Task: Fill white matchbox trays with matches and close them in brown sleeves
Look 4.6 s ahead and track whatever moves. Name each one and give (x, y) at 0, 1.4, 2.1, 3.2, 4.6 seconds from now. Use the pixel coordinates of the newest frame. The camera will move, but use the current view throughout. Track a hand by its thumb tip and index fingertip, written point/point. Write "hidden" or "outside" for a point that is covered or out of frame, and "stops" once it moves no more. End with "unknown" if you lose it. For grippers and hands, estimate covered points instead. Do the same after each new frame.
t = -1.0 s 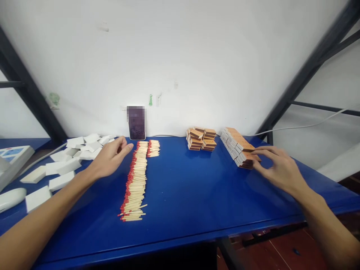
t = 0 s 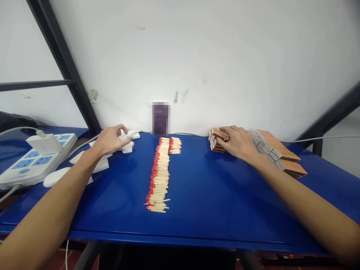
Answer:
white matchbox tray: (124, 137) (189, 198) (187, 198) (188, 199) (183, 186)
brown matchbox sleeve: (220, 134) hidden hidden hidden (210, 161)
left hand: (131, 138)/(125, 137) (186, 192)/(184, 184) (161, 153)/(168, 154) (187, 203)/(192, 190) (178, 189)/(175, 181)
right hand: (219, 138)/(218, 131) (177, 152)/(175, 150) (180, 159)/(178, 158) (181, 158)/(178, 155) (183, 166)/(182, 168)

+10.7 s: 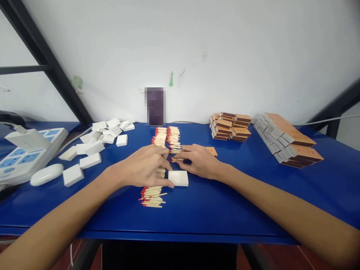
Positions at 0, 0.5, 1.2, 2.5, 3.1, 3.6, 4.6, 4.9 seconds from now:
right hand: (177, 161)/(174, 161) (177, 161)/(175, 163) (177, 161)/(179, 164) (175, 152)/(176, 153) (176, 153)/(177, 155) (178, 152)/(178, 154) (179, 156)/(180, 157) (179, 164)/(185, 164)

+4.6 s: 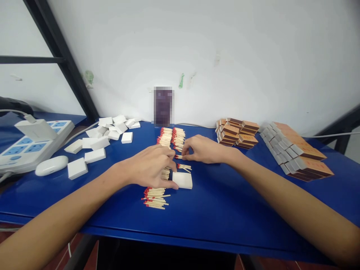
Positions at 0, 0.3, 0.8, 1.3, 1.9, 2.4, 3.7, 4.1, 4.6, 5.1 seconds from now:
bunch of red-tipped matches: (184, 167) (184, 165) (182, 164) (183, 162) (184, 161) (186, 158) (182, 175) stops
left hand: (178, 189)/(174, 174) (178, 190)/(175, 175) (178, 190)/(174, 175) (179, 186)/(175, 173) (179, 185)/(174, 171) (179, 184)/(175, 171) (179, 181)/(172, 172) (180, 184)/(174, 174) stops
right hand: (184, 158)/(185, 159) (184, 166)/(189, 167) (185, 167)/(188, 165) (186, 164)/(188, 165) (190, 164)/(188, 164) (192, 161)/(191, 159) (191, 165)/(191, 164) (194, 163)/(196, 165) (189, 175)/(188, 175) (191, 175)/(189, 177)

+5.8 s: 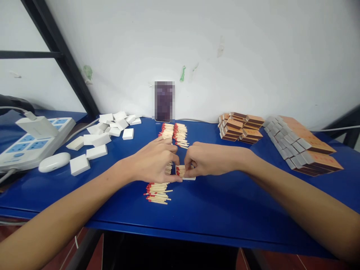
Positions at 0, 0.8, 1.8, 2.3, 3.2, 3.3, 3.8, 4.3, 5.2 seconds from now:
few red-tipped matches: hidden (182, 146) (183, 149) (184, 151) stops
right hand: (187, 174)/(194, 178) (187, 154)/(191, 155) (191, 151)/(191, 154) (186, 149)/(186, 152) (187, 150)/(187, 152) (187, 149)/(188, 153) (185, 154)/(189, 155) (186, 146)/(181, 148) unknown

